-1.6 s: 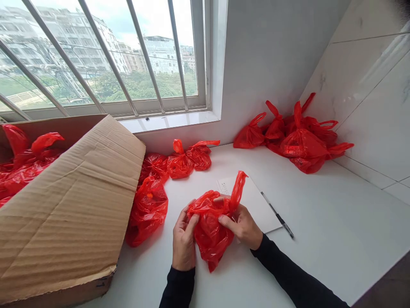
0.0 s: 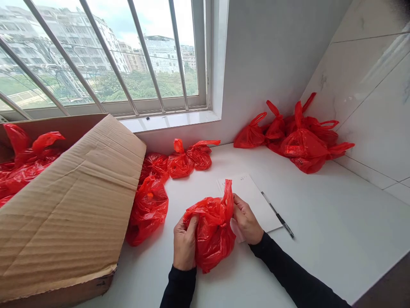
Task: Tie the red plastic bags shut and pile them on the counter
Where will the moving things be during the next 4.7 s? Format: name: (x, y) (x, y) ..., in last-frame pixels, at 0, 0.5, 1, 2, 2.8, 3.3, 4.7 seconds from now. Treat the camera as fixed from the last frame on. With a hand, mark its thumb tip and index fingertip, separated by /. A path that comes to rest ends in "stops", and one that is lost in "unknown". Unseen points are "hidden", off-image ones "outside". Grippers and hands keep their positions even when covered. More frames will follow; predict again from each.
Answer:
red plastic bag, knotted: (212, 231) (219, 238) (212, 236) (216, 243) (213, 238) (211, 237) (213, 221)
left hand: (198, 214)/(200, 209) (207, 216)/(210, 209) (199, 215)/(202, 209) (211, 219)/(211, 216) (203, 217)/(202, 208) (198, 216)/(198, 209) (200, 219)/(201, 210)
right hand: (229, 201)/(219, 200) (219, 214)/(217, 203) (220, 213)/(217, 201) (220, 212)/(218, 208) (221, 213)/(218, 212) (220, 214)/(214, 208) (233, 201)/(226, 197)

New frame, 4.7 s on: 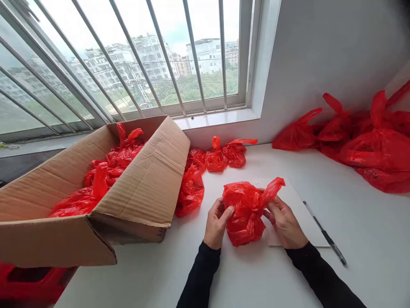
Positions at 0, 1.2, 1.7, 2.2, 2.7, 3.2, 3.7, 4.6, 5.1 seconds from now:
red plastic bag, knotted: (245, 212) (216, 181) stops
red plastic bag with long handles: (378, 149) (378, 149) (378, 149) (377, 137) (308, 172) (262, 184) (244, 199) (246, 238) (266, 240)
left hand: (234, 205)/(235, 198) (241, 194)/(238, 179) unknown
right hand: (269, 197)/(261, 192) (275, 182)/(271, 177) (401, 138)/(408, 131) outside/(408, 123) (339, 146)/(335, 149) (276, 169)/(274, 174) (256, 199)/(252, 202) (273, 230)/(265, 217) unknown

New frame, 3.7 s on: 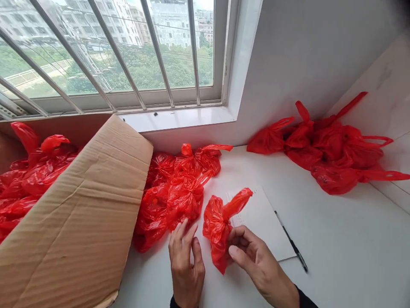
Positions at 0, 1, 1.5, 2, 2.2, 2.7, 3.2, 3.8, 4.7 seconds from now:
red plastic bag with long handles: (218, 230) (220, 274) (241, 274) (218, 244) (220, 241) (220, 242) (219, 237) (221, 223) (223, 237)
left hand: (195, 241)/(196, 224) outside/(208, 285) outside/(222, 271) (203, 231)/(212, 231) (207, 228)/(213, 219) (206, 220)/(212, 220) (199, 215)/(211, 210) (215, 224)/(215, 216) (216, 229)/(219, 224)
right hand: (231, 246)/(227, 245) (248, 268)/(239, 252) unknown

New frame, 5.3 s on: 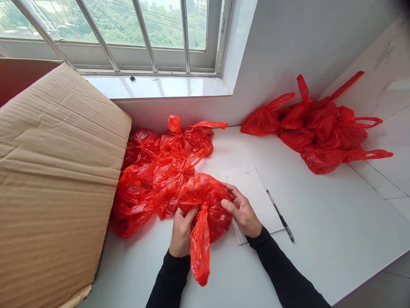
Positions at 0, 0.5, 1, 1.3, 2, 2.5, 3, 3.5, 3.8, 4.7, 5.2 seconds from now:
red plastic bag with long handles: (206, 206) (205, 206) (207, 210) (207, 211) (210, 219) (210, 222) (205, 216) (207, 210) (211, 210) (212, 205) (209, 204)
right hand: (223, 202)/(219, 187) (220, 201)/(217, 197) (222, 200)/(220, 198) (221, 206)/(221, 188) (225, 204)/(216, 192) (224, 199)/(220, 198) (217, 214)/(213, 194) (220, 203)/(216, 197) (223, 202)/(222, 195) (226, 199)/(225, 187) (222, 202)/(221, 182)

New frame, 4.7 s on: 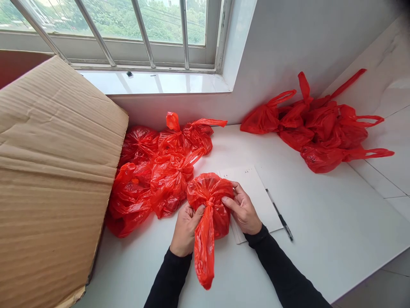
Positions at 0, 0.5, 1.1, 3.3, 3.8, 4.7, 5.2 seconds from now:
red plastic bag with long handles: (210, 204) (207, 203) (201, 199) (200, 202) (202, 200) (208, 194) (207, 195)
right hand: (224, 198)/(224, 186) (221, 201)/(220, 181) (222, 202)/(216, 183) (215, 210)/(214, 202) (215, 212)/(215, 192) (222, 198)/(222, 187) (220, 205)/(219, 188)

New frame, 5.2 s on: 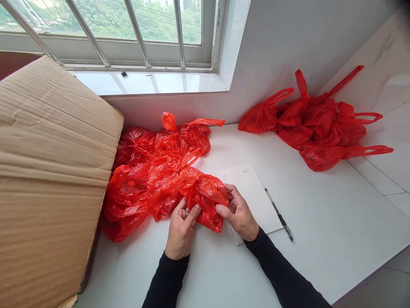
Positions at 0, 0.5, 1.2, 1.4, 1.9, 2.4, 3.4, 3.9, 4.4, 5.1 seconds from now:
left hand: (201, 204)/(198, 190) (202, 208)/(196, 190) (202, 211)/(199, 195) (203, 211)/(198, 192) (205, 207)/(203, 192) (202, 205)/(201, 195) (207, 208)/(202, 189) (205, 206)/(206, 205) (204, 206)/(204, 202) (204, 203)/(204, 191)
right hand: (217, 207)/(217, 189) (216, 207)/(216, 188) (218, 201)/(219, 186) (218, 203)/(219, 186) (217, 205)/(217, 188) (224, 201)/(217, 185) (223, 201)/(221, 183) (222, 202)/(221, 183) (222, 202)/(221, 184) (221, 205)/(220, 186)

